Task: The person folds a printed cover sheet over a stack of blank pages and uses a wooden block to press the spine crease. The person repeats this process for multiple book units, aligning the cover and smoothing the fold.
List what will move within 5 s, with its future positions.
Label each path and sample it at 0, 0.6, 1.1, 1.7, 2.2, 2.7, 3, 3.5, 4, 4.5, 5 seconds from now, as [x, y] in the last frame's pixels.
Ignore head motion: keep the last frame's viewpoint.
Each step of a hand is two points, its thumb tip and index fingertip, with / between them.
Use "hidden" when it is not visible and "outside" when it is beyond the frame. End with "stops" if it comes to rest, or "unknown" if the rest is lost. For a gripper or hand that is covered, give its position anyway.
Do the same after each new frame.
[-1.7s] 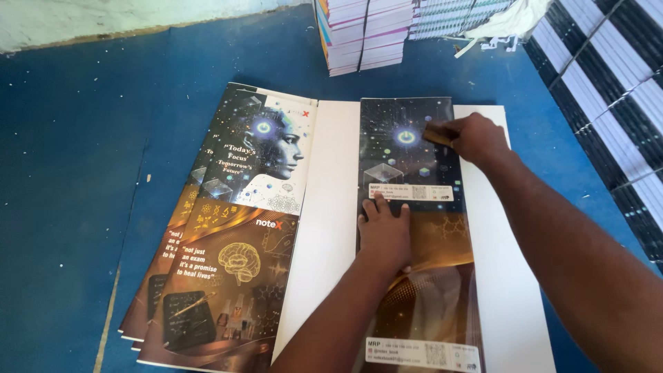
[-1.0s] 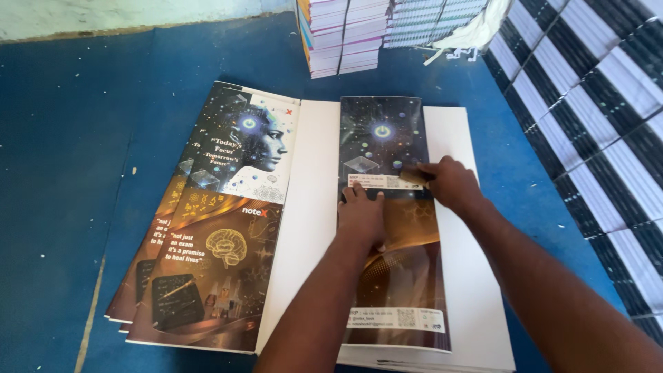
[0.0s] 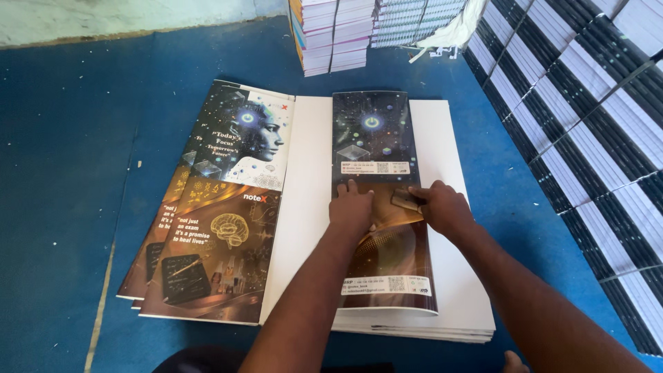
dark wooden block: [410, 202] [412, 215] [413, 214] [416, 238] [418, 270] [423, 299] [424, 310] [428, 307] [502, 236] [514, 264] [514, 264]
printed cover sheet with blank pages: [380, 192] [381, 195] [380, 193] [380, 195] [381, 198] [380, 197] [377, 196] [379, 198] [376, 199] [376, 199] [365, 205]
left hand: [370, 222]/[372, 191] [366, 221]/[373, 202] [362, 239]/[372, 201] [367, 232]/[372, 198] [367, 229]/[371, 200] [368, 240]/[371, 200] [361, 245]/[368, 199] [362, 244]/[368, 196] [358, 250]/[367, 199] [361, 239]/[362, 218] [424, 270]/[390, 213]
right hand: [425, 206]/[411, 189] [425, 220]/[414, 200] [423, 220]/[413, 199] [427, 238]/[415, 223] [430, 275]/[413, 254] [436, 301]/[416, 281] [436, 308]/[419, 294] [438, 307]/[427, 293] [499, 242]/[504, 221] [427, 237]/[439, 225] [435, 219]/[400, 232]

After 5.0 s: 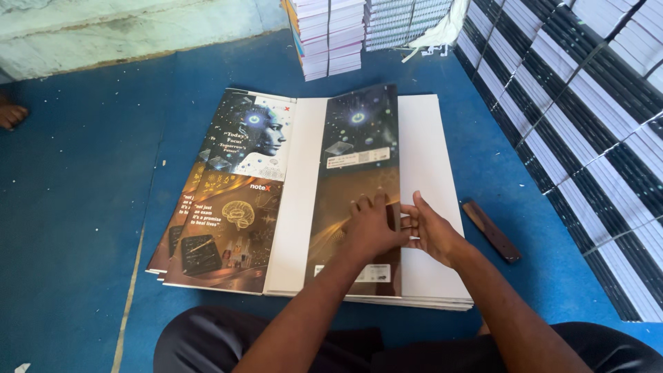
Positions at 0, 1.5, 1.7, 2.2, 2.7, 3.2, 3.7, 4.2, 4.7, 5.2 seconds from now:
printed cover sheet with blank pages: [358, 186] [227, 180] [231, 180] [237, 175] stops
printed cover sheet with blank pages: hidden [361, 189] [361, 189] [361, 189] [371, 183] [373, 183] [388, 182] [407, 186] [413, 185] [402, 186]
left hand: [409, 239]/[380, 192] [180, 208]/[181, 185] [183, 206]/[179, 190] [268, 209]/[270, 202] [283, 212]/[283, 210] [286, 209]/[286, 206] [301, 210]/[298, 200] [323, 215]/[319, 200] [335, 215]/[329, 199] [333, 218]/[328, 203]
right hand: [418, 194]/[391, 211] [429, 229]/[459, 209] [433, 231]/[465, 209] [429, 233]/[464, 213] [443, 213]/[465, 208] [457, 208]/[464, 200] [481, 197]/[481, 194] [506, 190]/[505, 180] [492, 175]/[492, 165] [448, 178]/[451, 161]

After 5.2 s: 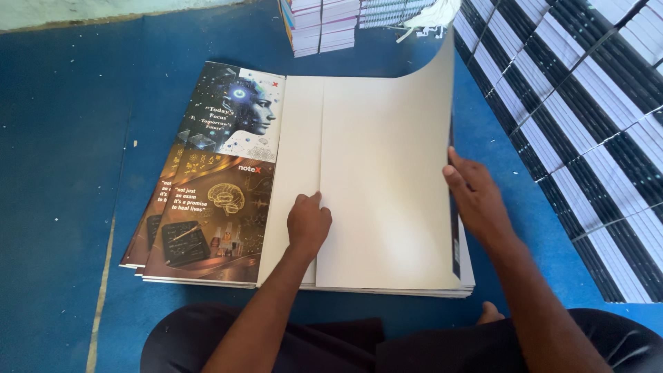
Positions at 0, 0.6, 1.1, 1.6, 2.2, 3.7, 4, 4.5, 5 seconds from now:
printed cover sheet with blank pages: [399, 176] [408, 170] [378, 162] [366, 157] [368, 157] [360, 167] stops
left hand: [321, 209]/[316, 193] [322, 210]/[328, 199] [340, 181]/[342, 193] [341, 189]/[339, 203] [337, 184]/[322, 179] [327, 200]/[314, 185] [325, 199]/[313, 184] [322, 199]/[314, 185] [334, 190]/[334, 184]
right hand: [449, 168]/[450, 150] [405, 187]/[410, 156] [359, 198]/[368, 173] [361, 186]/[369, 185] [388, 167]/[405, 141] [369, 178]/[391, 149] [368, 179]/[390, 150] [366, 181]/[389, 152] [366, 182]/[387, 155]

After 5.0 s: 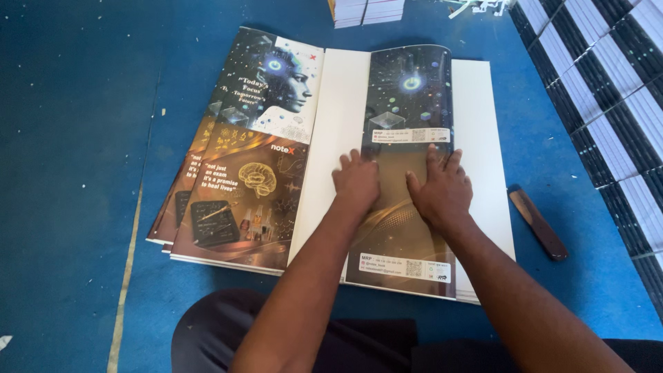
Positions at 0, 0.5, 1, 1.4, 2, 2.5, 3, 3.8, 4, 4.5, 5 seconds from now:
dark wooden block: [538, 223] [538, 223] [538, 223] [538, 223] [538, 223] [538, 223] [527, 220] [450, 155] [427, 176] [436, 179] [441, 152]
left hand: [372, 180]/[372, 173] [384, 169]/[383, 154] [398, 154]/[381, 147] [388, 184]/[393, 149] [394, 203]/[391, 145] [393, 202]/[390, 143] [394, 202]/[391, 144] [393, 202]/[392, 146] [396, 200]/[390, 144] [389, 193]/[395, 146] [391, 204]/[397, 141]
right hand: [409, 174]/[434, 144] [404, 170]/[430, 139] [398, 162]/[425, 127] [399, 161]/[425, 130] [410, 156]/[422, 137] [499, 191]/[506, 190] [520, 229]/[531, 221] [460, 169]/[446, 152] [437, 189]/[426, 166] [448, 195]/[433, 173] [453, 166]/[440, 149]

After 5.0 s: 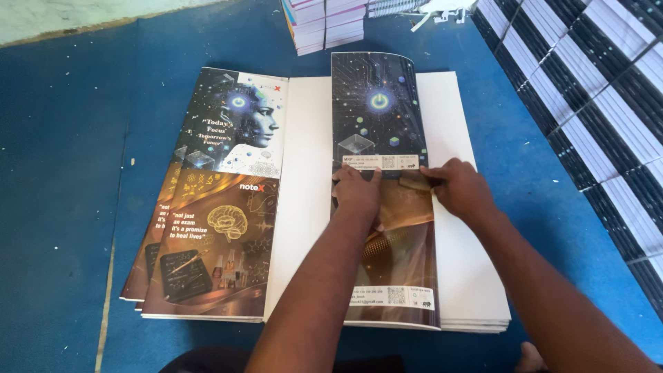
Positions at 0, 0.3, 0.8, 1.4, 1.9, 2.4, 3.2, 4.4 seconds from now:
dark wooden block: [418, 181] [418, 160] [417, 131] [415, 97] [414, 77] [410, 92] [422, 160] [430, 244]
left hand: [378, 233]/[378, 166] [377, 232]/[378, 167] [378, 231]/[377, 167] [379, 229]/[377, 166] [379, 227]/[376, 165] [379, 227]/[376, 165] [382, 211]/[383, 160] [381, 225]/[381, 170]
right hand: [438, 187]/[423, 170] [435, 167]/[421, 150] [432, 143]/[420, 123] [427, 112]/[423, 92] [421, 96]/[421, 75] [422, 108]/[416, 90] [435, 164]/[425, 148] [443, 250]/[440, 232]

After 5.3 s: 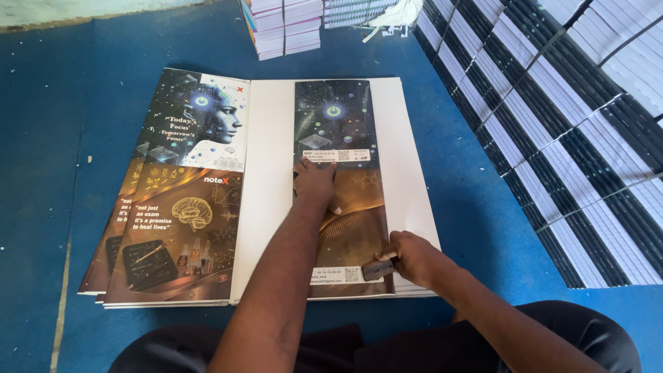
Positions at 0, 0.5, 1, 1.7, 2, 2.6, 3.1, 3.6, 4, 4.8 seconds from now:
dark wooden block: [380, 268] [384, 278] [392, 263] [457, 236] [483, 225] stops
printed cover sheet with blank pages: [338, 173] [338, 174] [339, 173] [343, 169] [343, 169] [343, 176] [333, 173] [300, 160] [248, 160] [177, 173]
left hand: [335, 215]/[333, 163] [335, 215]/[333, 161] [337, 216]/[334, 160] [336, 199]/[332, 194] [330, 206]/[330, 199] [385, 217]/[343, 206] [387, 212]/[365, 199] [308, 206]/[304, 149] [217, 202]/[222, 152] [129, 216]/[127, 177]
right hand: [394, 265]/[377, 256] [398, 274]/[383, 266] [408, 265]/[396, 259] [467, 192]/[465, 196] [403, 193]/[396, 206] [396, 190]/[383, 211] [398, 187]/[375, 206] [398, 189]/[377, 212] stops

